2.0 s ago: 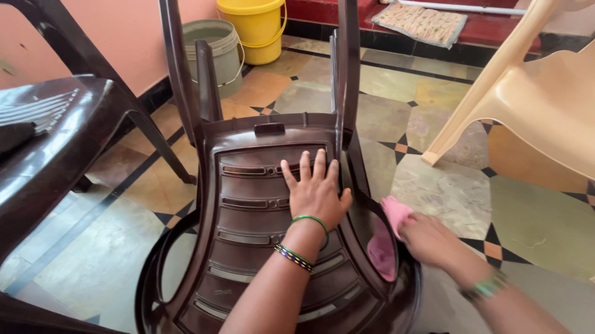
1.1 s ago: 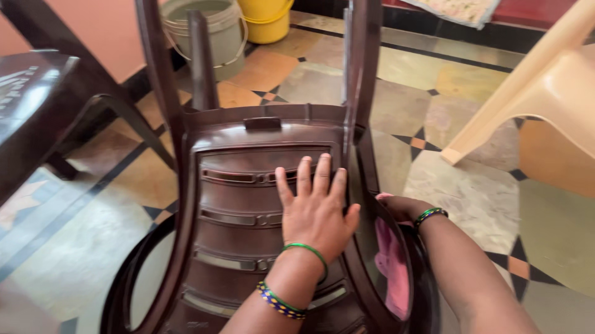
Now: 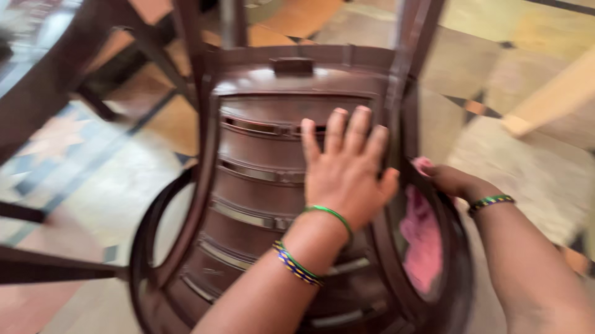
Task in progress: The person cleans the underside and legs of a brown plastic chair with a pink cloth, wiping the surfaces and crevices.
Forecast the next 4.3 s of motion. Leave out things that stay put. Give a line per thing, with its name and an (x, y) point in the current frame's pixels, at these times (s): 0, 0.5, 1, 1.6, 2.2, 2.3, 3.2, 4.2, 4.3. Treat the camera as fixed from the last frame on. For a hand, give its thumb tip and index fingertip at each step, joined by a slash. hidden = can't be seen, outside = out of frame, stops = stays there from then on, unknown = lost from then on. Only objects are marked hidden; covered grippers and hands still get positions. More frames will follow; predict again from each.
brown plastic chair: (288, 132) (281, 137) (281, 136) (351, 142) (299, 139) (290, 146) (309, 172) (263, 181) (261, 178)
pink cloth: (421, 232) (460, 250) (422, 226) (514, 278) (491, 264) (488, 268) (501, 303) (269, 183) (276, 179)
left hand: (392, 172)/(378, 126) (390, 172)/(373, 128) (392, 173)/(376, 129) (274, 132)/(238, 114) (208, 180)/(207, 163) (198, 195)/(196, 177) (212, 193)/(198, 159) (224, 188)/(215, 160) (224, 189)/(214, 161)
right hand: (422, 173)/(416, 172) (466, 233)/(463, 227) (422, 174)/(418, 177) (541, 306)/(542, 295) (509, 273)/(490, 249) (507, 280)/(488, 263) (495, 299)/(491, 291) (215, 181)/(197, 142) (236, 181)/(214, 144)

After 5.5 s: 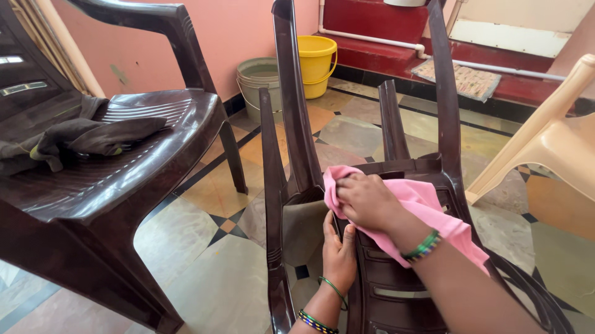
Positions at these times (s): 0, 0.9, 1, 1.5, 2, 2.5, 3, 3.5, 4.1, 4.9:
brown plastic chair: (390, 223) (392, 219) (398, 217) (395, 220) (389, 219) (388, 230) (388, 240) (391, 236) (392, 219) (392, 219)
pink cloth: (409, 209) (442, 216) (440, 209) (428, 195) (448, 209) (450, 232) (451, 245) (450, 220) stops
left hand: (351, 226)/(337, 210) (350, 222)/(340, 205) (351, 223)/(339, 206) (351, 226)/(340, 207) (349, 229)/(335, 209) (339, 246)/(323, 233) (327, 251)/(315, 236) (325, 241)/(313, 229) (372, 222)/(328, 163) (429, 25)/outside
right hand: (339, 206)/(341, 197) (429, 180)/(429, 179) (430, 163)/(438, 153) (418, 166)/(419, 160) (455, 193)/(463, 184) (464, 235)/(467, 229) (470, 258)/(480, 242) (536, 181)/(554, 142) (518, 139)/(523, 125) (443, 227)/(446, 221)

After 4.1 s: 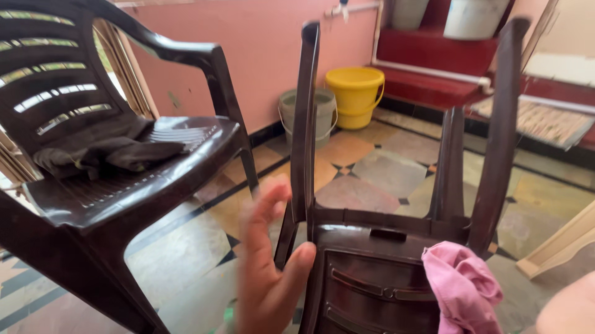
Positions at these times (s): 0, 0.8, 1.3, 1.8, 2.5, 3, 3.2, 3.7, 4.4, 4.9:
brown plastic chair: (388, 288) (388, 288) (388, 288) (388, 288) (388, 288) (388, 288) (388, 288) (378, 259) (367, 262) (369, 266)
pink cloth: (461, 288) (461, 288) (461, 288) (461, 288) (461, 288) (461, 288) (461, 288) (461, 279) (416, 259) (408, 260)
left hand: (305, 259)/(275, 199) (326, 100)/(307, 58) (305, 100)/(300, 76) (303, 111)/(296, 78) (298, 106)/(294, 79) (322, 127)/(290, 67) (329, 204)/(302, 152) (343, 226)/(307, 200) (343, 229)/(308, 208) (335, 230)/(318, 219)
right hand: (508, 202)/(515, 188) (455, 284)/(460, 279) (450, 281)/(457, 276) (449, 273)/(457, 268) (445, 261)/(454, 256) (472, 213)/(488, 188) (462, 230)/(475, 196) (397, 233)/(389, 228) (372, 206)/(377, 200) (330, 238)/(322, 227)

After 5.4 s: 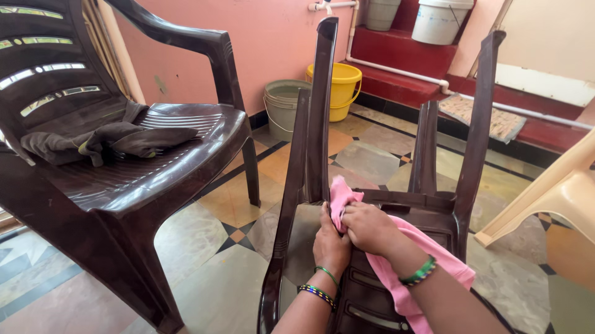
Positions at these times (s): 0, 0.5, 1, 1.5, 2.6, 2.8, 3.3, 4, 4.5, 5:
brown plastic chair: (379, 252) (382, 255) (386, 251) (383, 254) (387, 252) (388, 254) (397, 251) (400, 254) (391, 249) (391, 253)
pink cloth: (409, 250) (417, 256) (443, 268) (435, 259) (421, 251) (423, 256) (448, 287) (453, 283) (467, 288) (437, 295)
left hand: (349, 228)/(321, 203) (351, 230)/(322, 203) (359, 224)/(323, 205) (361, 226)/(324, 205) (362, 225)/(325, 205) (362, 226)/(326, 205) (363, 225)/(325, 205) (364, 225)/(327, 204) (361, 222)/(324, 202) (360, 222)/(323, 202)
right hand: (348, 227)/(345, 224) (345, 221)/(342, 208) (454, 225)/(448, 219) (375, 212)/(374, 203) (393, 187)/(398, 181) (381, 204)/(378, 199) (440, 236)/(441, 220) (445, 226)/(441, 213) (427, 249)/(426, 227) (445, 260)/(439, 243)

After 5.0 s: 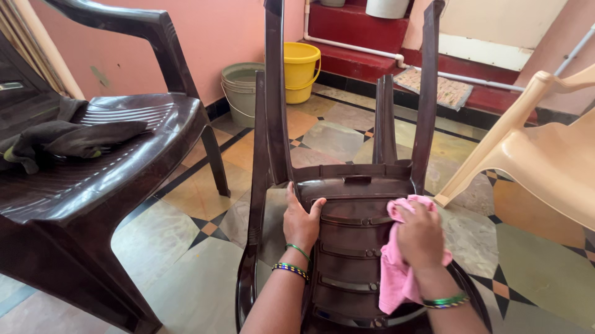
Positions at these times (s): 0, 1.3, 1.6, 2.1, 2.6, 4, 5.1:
pink cloth: (400, 255) (365, 260) (365, 260) (363, 272) (322, 314) (315, 306) (311, 310)
left hand: (323, 198)/(286, 183) (325, 202)/(287, 185) (315, 199)/(281, 184) (322, 212)/(315, 199) (339, 232)/(341, 229) (356, 234)/(356, 230) (353, 225)/(349, 222)
right hand: (404, 222)/(398, 207) (371, 210)/(374, 192) (388, 218)/(394, 194) stops

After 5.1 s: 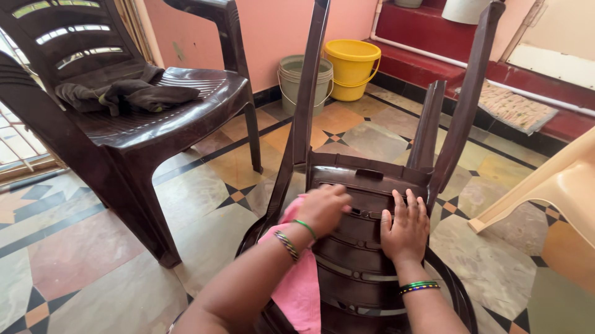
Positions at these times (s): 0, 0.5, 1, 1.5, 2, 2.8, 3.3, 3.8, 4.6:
pink cloth: (297, 276) (293, 277) (361, 268) (367, 282) (409, 294) (405, 297) (414, 295) (421, 295) (408, 299)
left hand: (348, 208)/(345, 205) (331, 204)/(326, 204) (383, 210)/(377, 212) (364, 218)/(361, 193) (360, 222)/(358, 195) stops
right hand: (386, 212)/(397, 191) (385, 213)/(396, 192) (419, 227)/(403, 213) (428, 232)/(416, 230) (414, 219)/(418, 213) (399, 225)/(401, 220) (395, 216)/(396, 212) (398, 216)/(394, 211) (386, 217)/(383, 209)

